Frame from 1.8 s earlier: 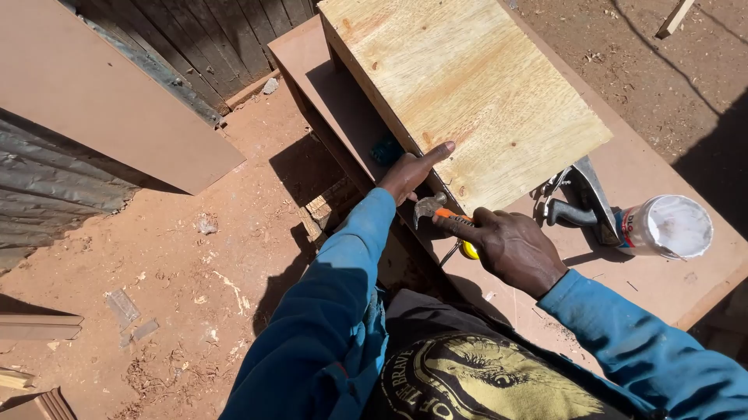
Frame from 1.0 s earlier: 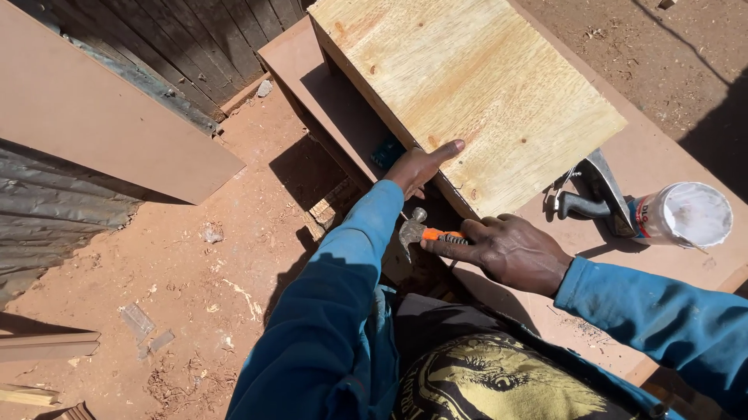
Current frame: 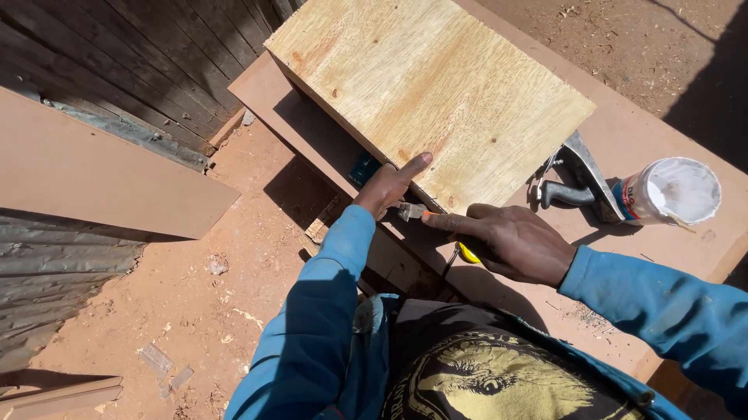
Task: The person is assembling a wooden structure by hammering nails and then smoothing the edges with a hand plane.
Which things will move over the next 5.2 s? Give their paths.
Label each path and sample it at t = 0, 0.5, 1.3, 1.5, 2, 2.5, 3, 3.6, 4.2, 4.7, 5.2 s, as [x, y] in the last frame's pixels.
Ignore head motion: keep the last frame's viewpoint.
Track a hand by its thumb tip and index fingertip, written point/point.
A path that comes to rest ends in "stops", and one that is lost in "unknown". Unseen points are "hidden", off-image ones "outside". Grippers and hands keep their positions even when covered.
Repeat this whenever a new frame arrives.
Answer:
claw hammer with orange and black handle: [428, 217] [459, 188] [470, 187] [455, 201] [458, 209] [575, 254] [537, 276] [535, 278] [535, 278] [531, 278] [539, 274]
small steel nail: hidden hidden hidden hidden hidden hidden hidden [603, 285] [489, 282] [402, 224] [404, 227]
left hand: [430, 156]/[401, 177] [434, 151]/[405, 173] [422, 154]/[404, 200] [425, 153]/[415, 194] [422, 157]/[414, 192] [444, 166]/[403, 186] [462, 224]/[426, 232] [425, 237]/[426, 242] [490, 278]/[490, 276] [398, 214]/[402, 207] [400, 227]/[404, 216]
right hand: [465, 235]/[428, 216] [477, 228]/[462, 185] [482, 233]/[470, 196] [482, 244]/[464, 201] [471, 246]/[463, 209] [554, 253]/[557, 261] [521, 282]/[530, 284] [600, 298]/[605, 303] [487, 291]/[488, 292] [506, 296]/[540, 286] [523, 282]/[531, 286]

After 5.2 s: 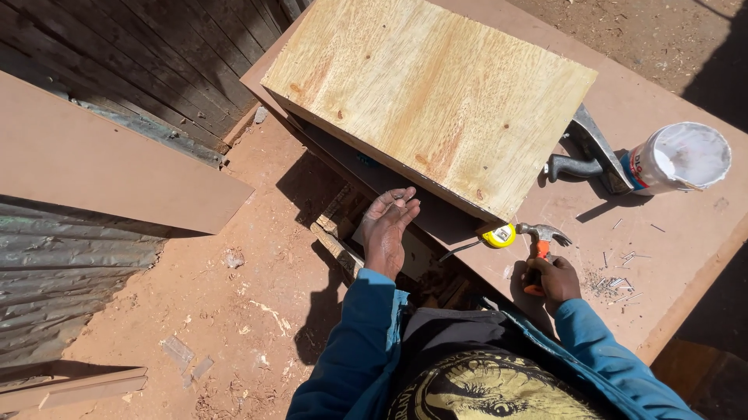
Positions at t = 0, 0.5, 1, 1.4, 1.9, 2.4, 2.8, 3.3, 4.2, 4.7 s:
claw hammer with orange and black handle: [541, 251] [548, 246] [579, 186] [495, 157] [425, 157] [443, 153] [443, 154] [431, 151] [424, 144] [419, 172]
small steel nail: [406, 202] [406, 167] [416, 159] [413, 158] [413, 160] [413, 161] hidden hidden hidden hidden
left hand: [401, 202]/[405, 191] [399, 164]/[404, 162] [410, 160]/[422, 161] [407, 158]/[416, 161] [404, 170]/[414, 157] [407, 167]/[415, 163] [389, 143]/[363, 163] [400, 137]/[375, 166] stops
right hand: [526, 259]/[535, 263] [541, 249]/[542, 251] [563, 202]/[566, 201] [497, 195]/[505, 139] [437, 196]/[425, 156] [454, 193]/[446, 150] [455, 199]/[449, 154] [447, 189]/[434, 148] [441, 196]/[424, 147] [443, 213]/[429, 183]

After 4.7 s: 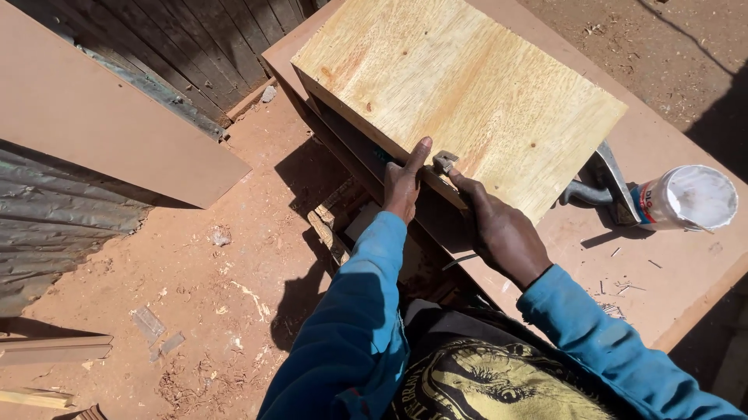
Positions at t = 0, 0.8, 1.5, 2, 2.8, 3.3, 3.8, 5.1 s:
claw hammer with orange and black handle: [450, 171] [570, 269] [542, 273] [548, 273] [548, 273] [550, 274] [564, 270] [434, 88]
small steel nail: hidden hidden hidden hidden [482, 245] [423, 201] [410, 122] [405, 125]
left hand: [432, 136]/[397, 161] [461, 197]/[453, 214] [412, 138]/[408, 150] [398, 175]/[405, 173] [483, 255]/[491, 239] [426, 201]/[428, 195] [407, 120]/[422, 125] [405, 123]/[412, 124]
right hand: [466, 216]/[457, 184] [559, 275]/[564, 275] [547, 283]/[549, 284] [602, 288]/[606, 286] [490, 253]/[484, 255] [534, 275]/[549, 276] [555, 273]/[549, 273] [438, 141]/[437, 91]

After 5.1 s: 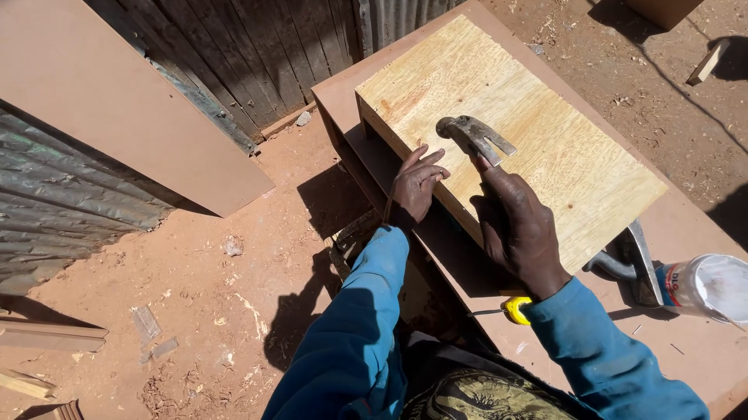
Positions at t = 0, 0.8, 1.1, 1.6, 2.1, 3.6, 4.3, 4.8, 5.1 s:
claw hammer with orange and black handle: [479, 153] [512, 123] [463, 162] [454, 152] [478, 168] [522, 184] stops
small steel nail: hidden hidden hidden hidden hidden hidden [633, 370] [636, 323] [537, 253]
left hand: [440, 174]/[447, 176] [424, 153]/[408, 170] [426, 146]/[404, 170] [427, 149]/[414, 169] [426, 148]/[414, 167] [414, 148]/[395, 171] [409, 157]/[392, 165] [402, 225]/[403, 219] [501, 245]/[506, 226]
right hand: [480, 203]/[487, 160] [507, 179]/[525, 127] [470, 200]/[466, 164] [463, 197]/[455, 153] [479, 205]/[482, 172] [690, 372]/[675, 364] [638, 371]/[635, 380] [637, 331]/[631, 346] [544, 255]/[543, 262]

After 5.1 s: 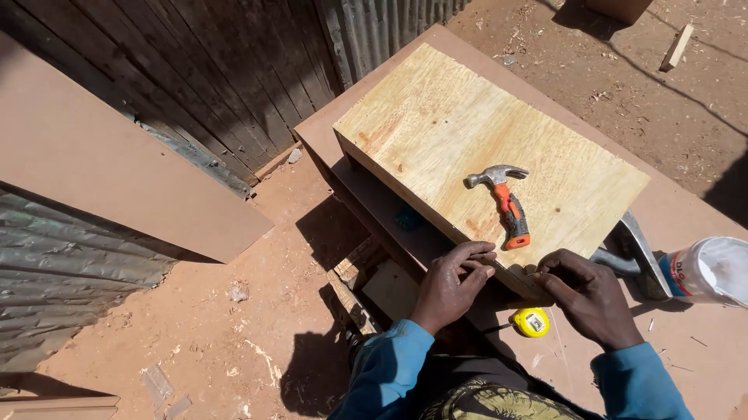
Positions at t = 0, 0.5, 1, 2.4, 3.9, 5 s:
claw hammer with orange and black handle: [505, 203] [505, 203] [505, 201] [398, 123] [418, 134] [401, 163]
small steel nail: [532, 272] [460, 253] [391, 166] [394, 171] hidden hidden
left hand: [492, 269]/[496, 249] [451, 253]/[460, 245] [386, 164]/[397, 163] [393, 170]/[399, 171] [372, 145]/[361, 176] [362, 139]/[354, 175]
right hand: [539, 273]/[539, 280] [488, 241]/[488, 238] [499, 224]/[526, 209] [408, 172]/[395, 125] [417, 178]/[418, 142] [422, 198]/[405, 169]

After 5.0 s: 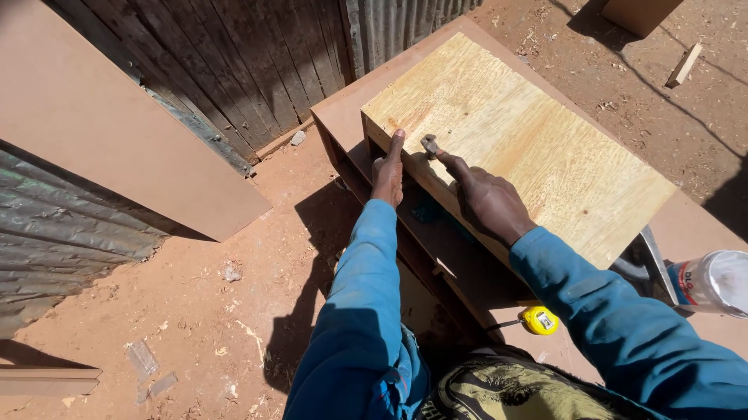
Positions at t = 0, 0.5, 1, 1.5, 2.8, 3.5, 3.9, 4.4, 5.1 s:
claw hammer with orange and black handle: [438, 153] [503, 180] [503, 180] [503, 180] [507, 180] [508, 178] [442, 120] [380, 99] [424, 135]
small steel nail: hidden hidden hidden [663, 362] [445, 212] [385, 122] [385, 121] [386, 118] hidden
left hand: [403, 124]/[381, 162] [400, 132]/[379, 165] [390, 141]/[374, 144] [379, 218]/[375, 211] [443, 212]/[449, 212] [381, 123]/[390, 123] [382, 121]/[390, 123] [385, 118]/[394, 119] [403, 145]/[360, 136]
right hand: [458, 191]/[443, 160] [542, 211]/[546, 186] [741, 380]/[730, 378] [665, 358]/[658, 370] [511, 205]/[529, 183] [505, 196]/[507, 182] [447, 154]/[448, 108] [393, 135]/[374, 94] [429, 163]/[425, 126]

